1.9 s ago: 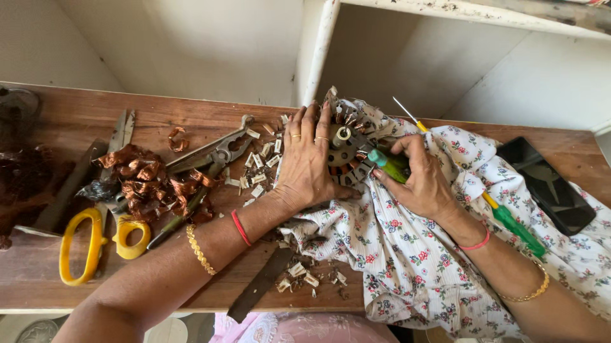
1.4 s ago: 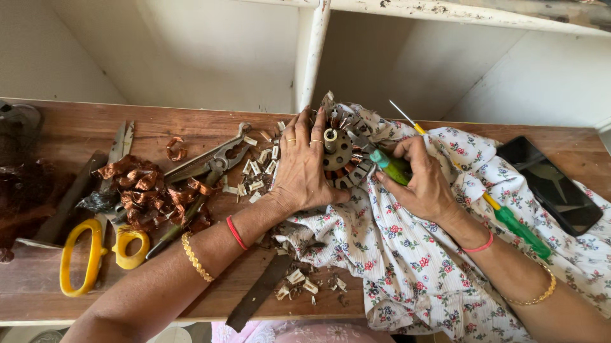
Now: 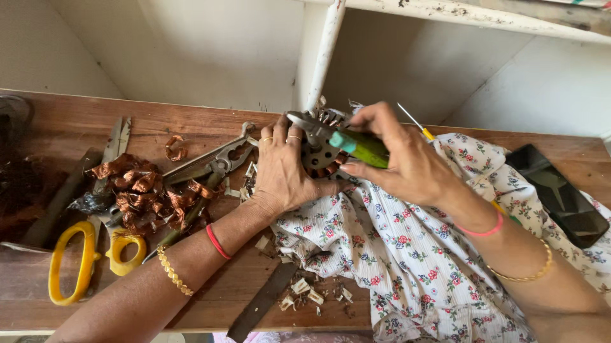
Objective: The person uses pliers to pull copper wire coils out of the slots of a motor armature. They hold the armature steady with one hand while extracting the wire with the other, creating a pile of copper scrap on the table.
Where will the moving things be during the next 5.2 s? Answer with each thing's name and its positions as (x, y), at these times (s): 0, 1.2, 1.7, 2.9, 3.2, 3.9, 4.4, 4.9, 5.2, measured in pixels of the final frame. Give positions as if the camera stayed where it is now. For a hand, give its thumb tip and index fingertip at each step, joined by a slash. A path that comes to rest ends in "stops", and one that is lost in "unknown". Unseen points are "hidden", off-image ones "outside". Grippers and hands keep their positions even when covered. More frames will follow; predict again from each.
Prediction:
green-handled cutting pliers: (346, 142) (401, 189) (401, 183) (395, 194) (402, 196) (397, 185) (393, 191) (396, 192) (397, 195)
round motor armature with copper coils: (322, 148) (327, 162) stops
left hand: (342, 188)/(296, 121) (341, 208)/(303, 110) (344, 202)/(295, 110) (337, 203)/(298, 116) (338, 205)/(300, 115) (339, 204)/(303, 115) (338, 202)/(304, 116) (338, 203)/(308, 114) (339, 203)/(309, 113)
right hand: (349, 165)/(361, 125) (430, 222)/(420, 219) (437, 212)/(431, 209) (415, 231)/(407, 226) (431, 235)/(424, 225) (419, 211)/(424, 210) (405, 223)/(420, 216) (398, 218)/(416, 193) (400, 235)/(429, 217)

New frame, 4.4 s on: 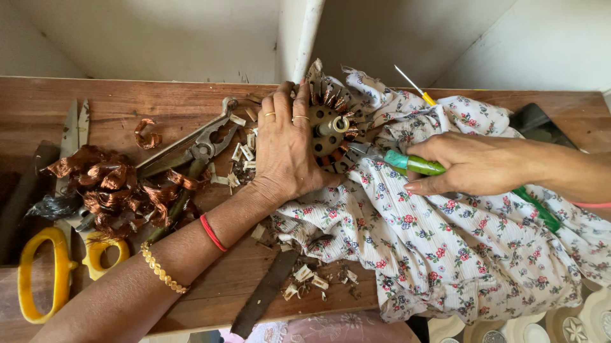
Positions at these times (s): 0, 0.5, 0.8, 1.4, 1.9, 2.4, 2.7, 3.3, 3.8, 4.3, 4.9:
green-handled cutting pliers: (396, 160) (398, 160) (398, 164) (399, 164) (398, 170) (404, 167) (400, 164) (397, 161) (399, 163) (413, 161) (412, 172)
left hand: (336, 175)/(296, 79) (337, 176)/(301, 77) (337, 176)/(302, 75) (338, 179)/(301, 75) (338, 179)/(300, 76) (340, 179)/(300, 77) (339, 178)/(300, 76) (339, 175)/(299, 76) (341, 176)/(300, 78) (340, 186)/(307, 78) (347, 183)/(299, 80)
right hand: (411, 193)/(424, 185) (402, 188)/(418, 161) (402, 206)/(431, 185) (415, 201)/(424, 188) (418, 199)/(425, 172) (434, 205)/(424, 195) (428, 202)/(426, 197) (399, 191)/(419, 176) (401, 206)/(430, 185) (430, 177)/(427, 175) (447, 204)/(450, 191)

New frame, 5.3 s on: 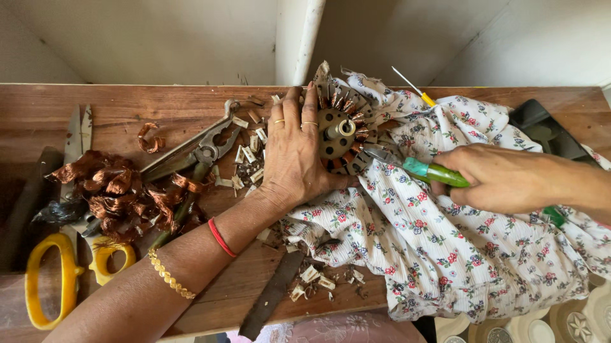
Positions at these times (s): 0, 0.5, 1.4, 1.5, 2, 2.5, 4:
green-handled cutting pliers: (413, 168) (401, 159) (402, 163) (402, 166) (408, 165) (405, 168) (440, 171)
right hand: (450, 202)/(443, 194) (441, 188)/(446, 180) (409, 209)/(430, 179) (408, 210)/(436, 182) (430, 198)/(436, 193) (421, 197)/(423, 167) (459, 210)/(456, 192)

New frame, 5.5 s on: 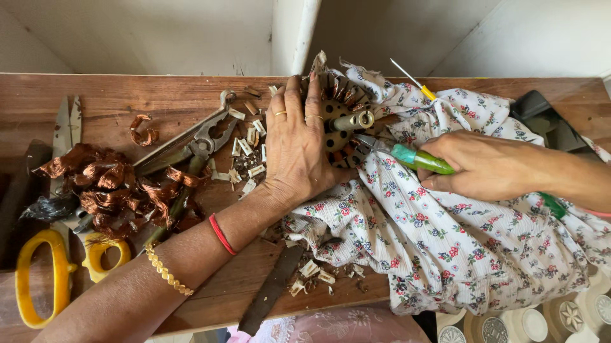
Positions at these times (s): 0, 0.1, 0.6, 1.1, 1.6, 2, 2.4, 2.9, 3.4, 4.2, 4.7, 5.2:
green-handled cutting pliers: (403, 154) (403, 150) (405, 152) (407, 157) stops
right hand: (423, 187)/(439, 185) (422, 185)/(441, 176) (406, 192)/(413, 149) (417, 201)/(431, 172) (431, 188)/(429, 172) (423, 194)/(426, 165) (408, 210)/(437, 188) (412, 212)/(444, 185) (440, 189)/(436, 162) (435, 199)/(437, 193) (431, 192)/(433, 177) (409, 209)/(433, 178)

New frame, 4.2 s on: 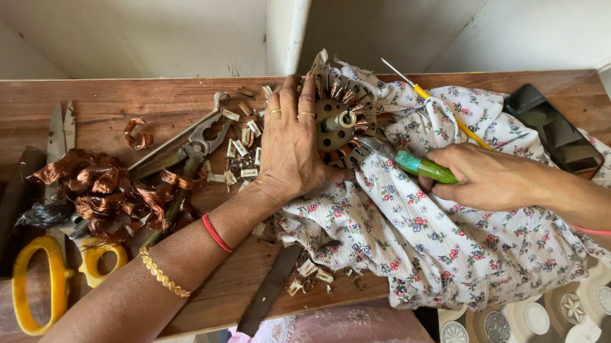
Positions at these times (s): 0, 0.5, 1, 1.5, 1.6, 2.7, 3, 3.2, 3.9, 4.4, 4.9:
green-handled cutting pliers: (407, 162) (406, 161) (406, 158) (411, 158) (413, 159) (406, 159) (398, 154) (397, 152) (403, 153) (405, 156) (409, 153)
right hand: (431, 196)/(433, 190) (427, 189)/(429, 174) (406, 207)/(429, 175) (424, 191)/(429, 172) (429, 191)/(429, 172) (436, 193)/(442, 183) (433, 186)/(440, 178) (426, 181)/(442, 175) (420, 183)/(429, 171) (423, 186)/(430, 173) (418, 172)/(428, 166)

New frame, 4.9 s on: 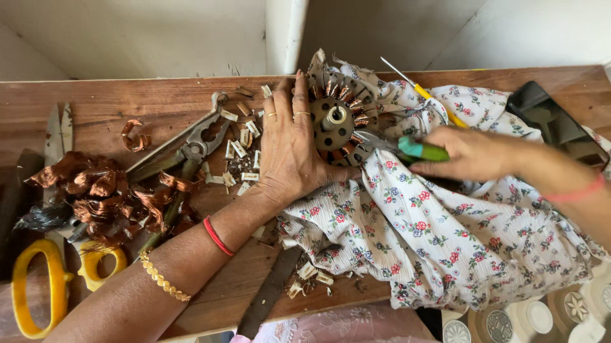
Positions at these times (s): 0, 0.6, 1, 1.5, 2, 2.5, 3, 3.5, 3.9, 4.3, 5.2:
green-handled cutting pliers: (409, 152) (442, 113) (422, 105) (420, 97) (417, 161) (414, 152) stops
left hand: (355, 177)/(293, 71) (359, 189)/(299, 67) (337, 183)/(311, 52) (348, 179)/(296, 54) (351, 178)/(301, 59) (352, 174)/(299, 60) (351, 171)/(294, 65) (353, 168)/(289, 70) stops
right hand: (417, 172)/(428, 164) (430, 139)/(442, 146) (422, 116)/(403, 125) (414, 125)/(401, 116) (443, 182)/(447, 166) (473, 179)/(458, 154) (464, 181)/(461, 162) (459, 172)/(467, 164) (459, 172)/(466, 160) (463, 178)/(456, 151) (460, 186)/(458, 151)

